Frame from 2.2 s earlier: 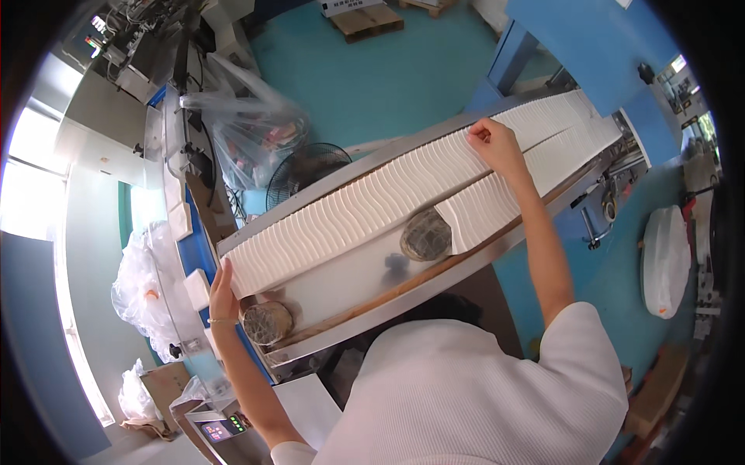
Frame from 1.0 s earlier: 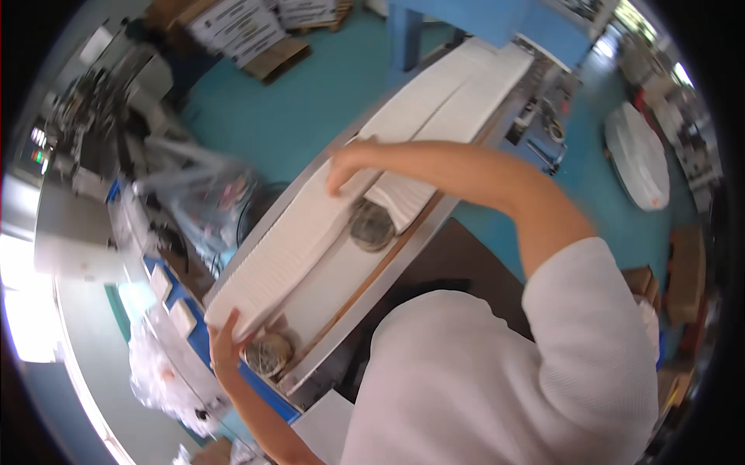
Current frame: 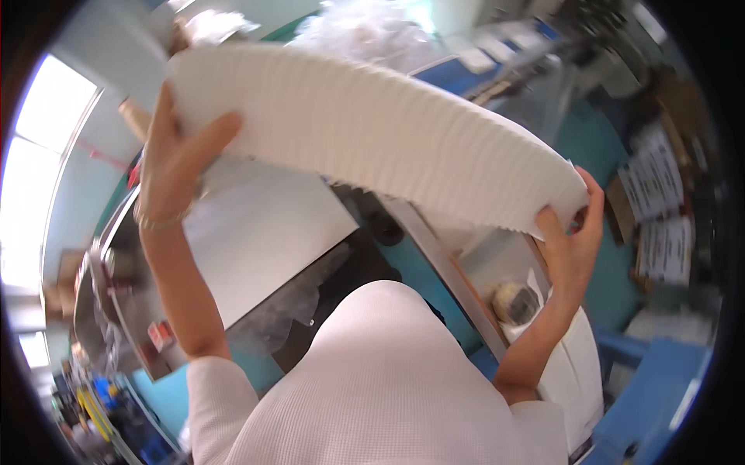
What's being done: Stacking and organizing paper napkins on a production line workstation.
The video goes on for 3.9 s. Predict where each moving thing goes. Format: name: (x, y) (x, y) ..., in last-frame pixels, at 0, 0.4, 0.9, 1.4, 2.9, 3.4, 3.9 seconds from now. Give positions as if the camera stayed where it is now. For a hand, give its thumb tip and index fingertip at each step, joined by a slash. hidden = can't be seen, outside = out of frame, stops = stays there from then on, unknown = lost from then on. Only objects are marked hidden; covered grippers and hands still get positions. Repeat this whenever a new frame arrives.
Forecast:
long row of folded white napkins: (378, 134) (238, 266) (243, 256) (249, 238) (225, 256) (239, 246) (249, 250)
single white napkin: hidden (310, 199) (308, 152) (362, 116) hidden hidden hidden
small white napkin stack: hidden hidden hidden hidden hidden (275, 139) (290, 39)
left hand: (241, 129)/(217, 84) (190, 325)/(181, 322) (170, 326)/(166, 337) (226, 214)/(209, 198) (279, 173)/(274, 152) (144, 319)/(144, 322) (154, 348)/(165, 356)
right hand: (540, 214)/(568, 175) (273, 223)/(281, 191) (299, 170)/(307, 160) (295, 178)/(297, 176) (293, 170)/(305, 174) (327, 157)/(328, 167) (306, 179)/(305, 187)

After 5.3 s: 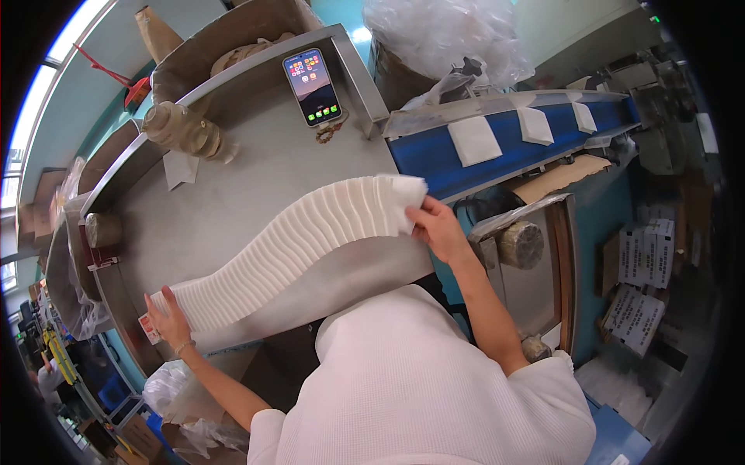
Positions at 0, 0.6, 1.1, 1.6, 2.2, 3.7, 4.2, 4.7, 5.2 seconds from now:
long row of folded white napkins: (285, 244) (290, 258) (290, 256) (293, 253) (295, 253) (291, 249) (246, 276) (252, 265) (267, 254)
small white napkin stack: (407, 200) (491, 134) (491, 134) (491, 134) (491, 134) hidden hidden hidden hidden
small white napkin stack: hidden hidden hidden hidden hidden (378, 187) (465, 150) (525, 129) hidden
left hand: (166, 289)/(144, 296) (176, 291)/(152, 302) (178, 288)/(154, 301) (179, 285)/(155, 298) (180, 282)/(155, 293) (199, 278)/(160, 291) (360, 186)/(361, 166) stops
right hand: (406, 201)/(398, 200) (399, 204)/(391, 206) (400, 207)/(391, 204) (394, 206)/(385, 207) (391, 211)/(382, 207) (370, 194)/(370, 190) (478, 163)/(477, 158) (524, 146)/(541, 153) unknown

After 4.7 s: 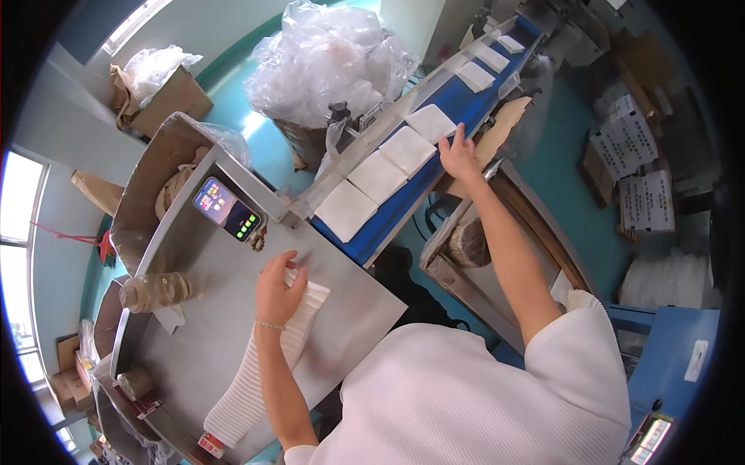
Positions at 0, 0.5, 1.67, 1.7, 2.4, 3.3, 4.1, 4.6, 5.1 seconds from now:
long row of folded white napkins: (254, 374) (257, 362) (256, 366) (254, 368) (272, 363) (275, 355) (284, 348) stops
small white napkin stack: (431, 123) hidden (464, 90) (465, 90) hidden hidden hidden hidden hidden
left hand: (302, 274)/(295, 256) (302, 276)/(295, 257) (302, 273)/(294, 255) (302, 273)/(294, 255) (202, 440)/(207, 440) (214, 420)/(199, 422) (228, 401)/(204, 404) stops

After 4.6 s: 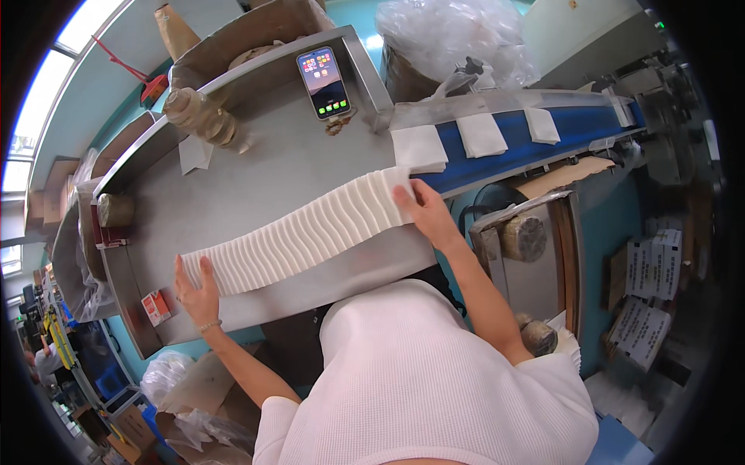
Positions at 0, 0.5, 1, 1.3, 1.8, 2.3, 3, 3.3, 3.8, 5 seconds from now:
small white napkin stack: hidden hidden hidden (423, 163) (549, 123) (549, 123) (549, 123) (549, 123) hidden hidden
small white napkin stack: hidden hidden hidden hidden (416, 175) (603, 123) (603, 123) (603, 123) (603, 123) hidden
small white napkin stack: hidden hidden hidden hidden hidden (412, 171) (587, 128) (587, 128) (587, 128) hidden
small white napkin stack: hidden hidden hidden hidden hidden hidden (387, 197) (402, 181) (471, 139) (471, 139)
small white napkin stack: hidden hidden hidden hidden hidden hidden hidden hidden (400, 194) (526, 124)
left hand: (203, 261)/(178, 256) (207, 260)/(182, 256) (213, 258)/(186, 254) (215, 258)/(188, 253) (218, 257)/(190, 252) (219, 256)/(191, 252) (212, 255)/(182, 247) (208, 259)/(176, 252) (223, 254)/(195, 251) (212, 253)/(205, 245)
right hand: (401, 188)/(397, 186) (402, 195)/(393, 195) (401, 193)/(393, 192) (423, 183)/(411, 188) (417, 191)/(407, 192) (418, 191)/(409, 195) (375, 197)/(370, 201) (387, 192)/(376, 195) (407, 196)/(397, 194) (387, 207)/(386, 204)

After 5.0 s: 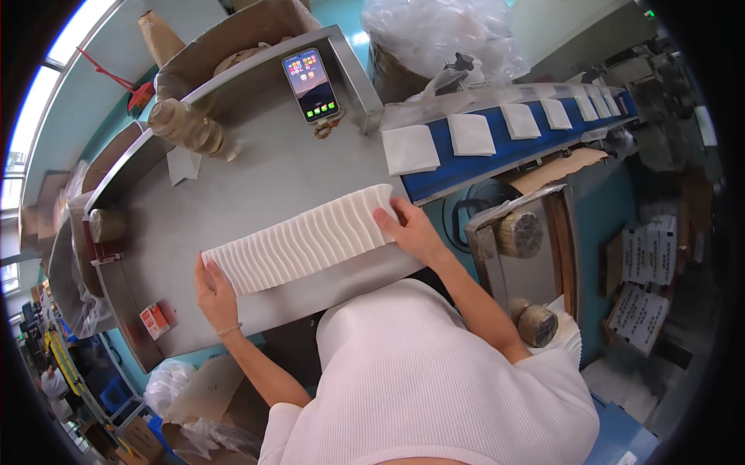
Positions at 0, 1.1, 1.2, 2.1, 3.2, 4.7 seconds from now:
long row of folded white napkins: (303, 244) (304, 236) (304, 235) (317, 234) (322, 229) (321, 226)
left hand: (207, 264)/(199, 256) (230, 251)/(205, 245) (231, 251)/(206, 246) (243, 250)/(212, 245) (260, 244)/(225, 238) (276, 243)/(231, 232)
right hand: (381, 210)/(380, 206) (380, 201)/(379, 195) (383, 199)/(380, 195) (403, 192)/(394, 192) stops

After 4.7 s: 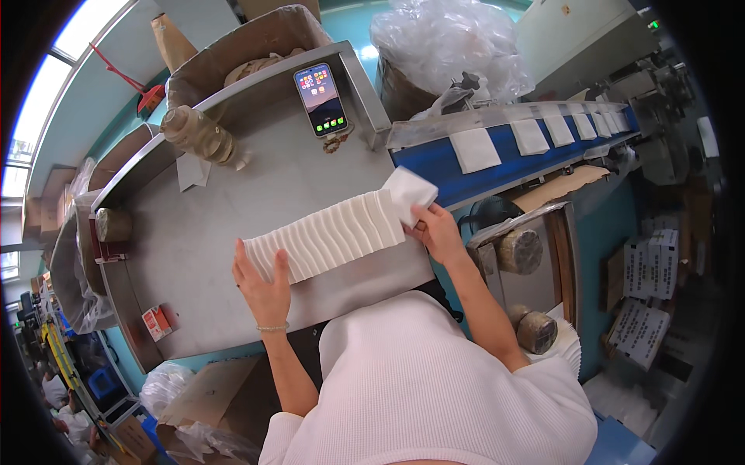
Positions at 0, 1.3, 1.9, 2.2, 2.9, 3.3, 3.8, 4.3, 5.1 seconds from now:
long row of folded white napkins: (326, 238) (336, 234) (332, 237) (332, 235) (340, 232) (334, 231) (330, 230) (341, 220) (342, 222)
small white napkin stack: (409, 194) (569, 128) (569, 128) (569, 128) hidden hidden hidden hidden hidden
small white napkin stack: hidden hidden hidden (400, 205) (483, 146) (483, 146) (483, 146) (483, 146) hidden
small white napkin stack: hidden hidden hidden hidden hidden (399, 192) (472, 150) stops
left hand: (281, 254)/(238, 241) (295, 248)/(251, 234) (309, 247)/(259, 232) (309, 248)/(258, 231) (326, 249)/(267, 227) (333, 248)/(276, 223) (357, 247)/(294, 215) (354, 245)/(297, 214) (364, 243)/(314, 209)
right hand: (406, 208)/(400, 204) (402, 206)/(396, 205) (386, 215)/(384, 214) (400, 209)/(390, 211) (392, 210)/(387, 211) (400, 210)/(391, 211) (375, 222)/(368, 226) (386, 210)/(395, 191) (404, 206)/(394, 207)

